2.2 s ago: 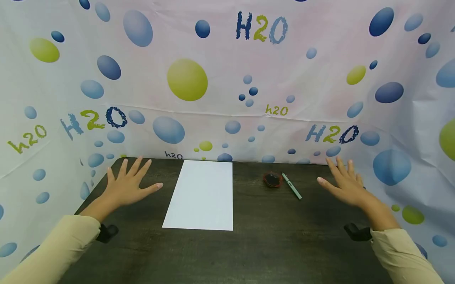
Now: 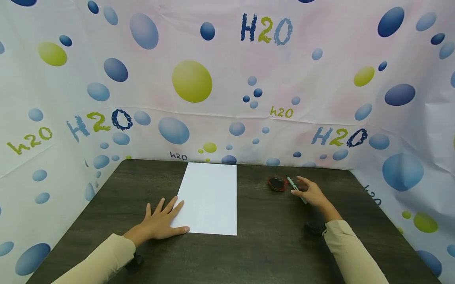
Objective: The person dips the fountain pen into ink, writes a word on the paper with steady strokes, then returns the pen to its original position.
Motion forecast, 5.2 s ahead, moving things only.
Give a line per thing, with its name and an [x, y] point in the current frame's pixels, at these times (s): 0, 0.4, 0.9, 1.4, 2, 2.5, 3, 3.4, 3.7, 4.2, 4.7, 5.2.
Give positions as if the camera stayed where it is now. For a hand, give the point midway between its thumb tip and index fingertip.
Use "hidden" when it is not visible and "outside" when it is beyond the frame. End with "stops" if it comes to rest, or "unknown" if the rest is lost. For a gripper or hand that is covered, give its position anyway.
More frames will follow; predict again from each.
light green fountain pen: [297, 190] [297, 189] [296, 188] [295, 187] [298, 182] [297, 181] [300, 180] [303, 177] [301, 178] [302, 179] [298, 176] [297, 176]
right hand: [295, 183] [293, 185] [293, 186] [293, 183] [296, 174] [296, 174] [293, 174] [293, 175] [292, 176] [290, 177] [287, 177] [285, 178]

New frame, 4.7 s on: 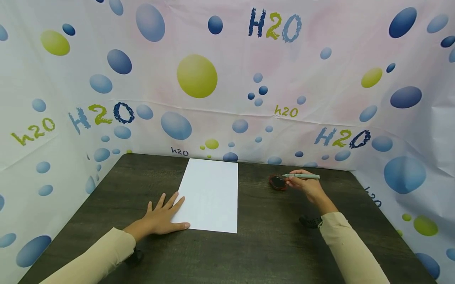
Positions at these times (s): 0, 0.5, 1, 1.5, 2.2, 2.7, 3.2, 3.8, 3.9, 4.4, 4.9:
light green fountain pen: [301, 176] [300, 175] [295, 175] [293, 174] [291, 174] stops

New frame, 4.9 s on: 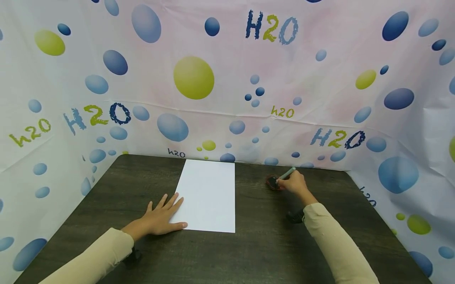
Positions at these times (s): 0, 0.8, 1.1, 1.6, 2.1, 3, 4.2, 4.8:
light green fountain pen: [286, 174] [287, 173] [287, 174] [284, 171] [257, 167] [226, 169] [210, 173] [207, 174]
right hand: [279, 182] [280, 182] [280, 181] [277, 178] [249, 172] [217, 174] [203, 180] [201, 181]

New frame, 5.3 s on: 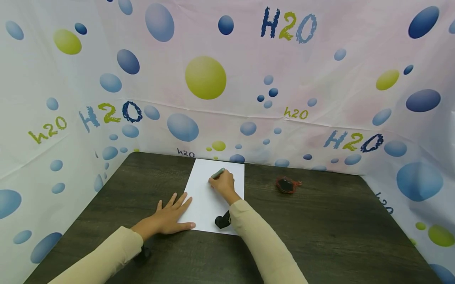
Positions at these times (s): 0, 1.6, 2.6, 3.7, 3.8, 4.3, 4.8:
light green fountain pen: [217, 174] [224, 174] [235, 175] [241, 176] [241, 176] [235, 170] [230, 169]
right hand: [211, 182] [219, 181] [229, 182] [236, 182] [236, 182] [228, 175] [224, 174]

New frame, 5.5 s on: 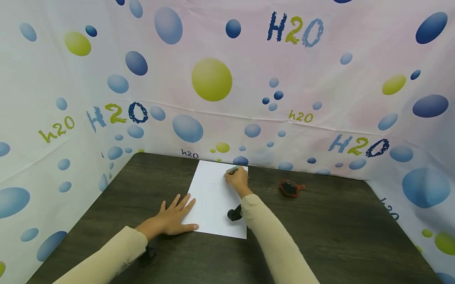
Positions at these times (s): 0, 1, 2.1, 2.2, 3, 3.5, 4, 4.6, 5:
light green fountain pen: [231, 171] [232, 173] [229, 179] [230, 179] [225, 185] [219, 187] [234, 176] [237, 177] [234, 179]
right hand: [226, 174] [226, 177] [224, 184] [223, 185] [218, 191] [213, 193] [224, 181] [228, 183] [227, 185]

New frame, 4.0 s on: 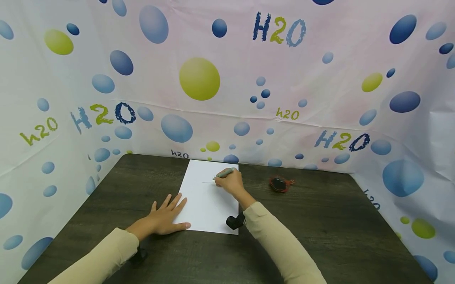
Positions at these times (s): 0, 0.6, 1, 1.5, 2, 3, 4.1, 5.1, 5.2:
light green fountain pen: [224, 174] [227, 175] [224, 177] [221, 178] [221, 178] [225, 184] [233, 189] [241, 179] [244, 175]
right hand: [215, 180] [219, 181] [217, 183] [215, 185] [215, 185] [219, 191] [226, 195] [230, 185] [232, 181]

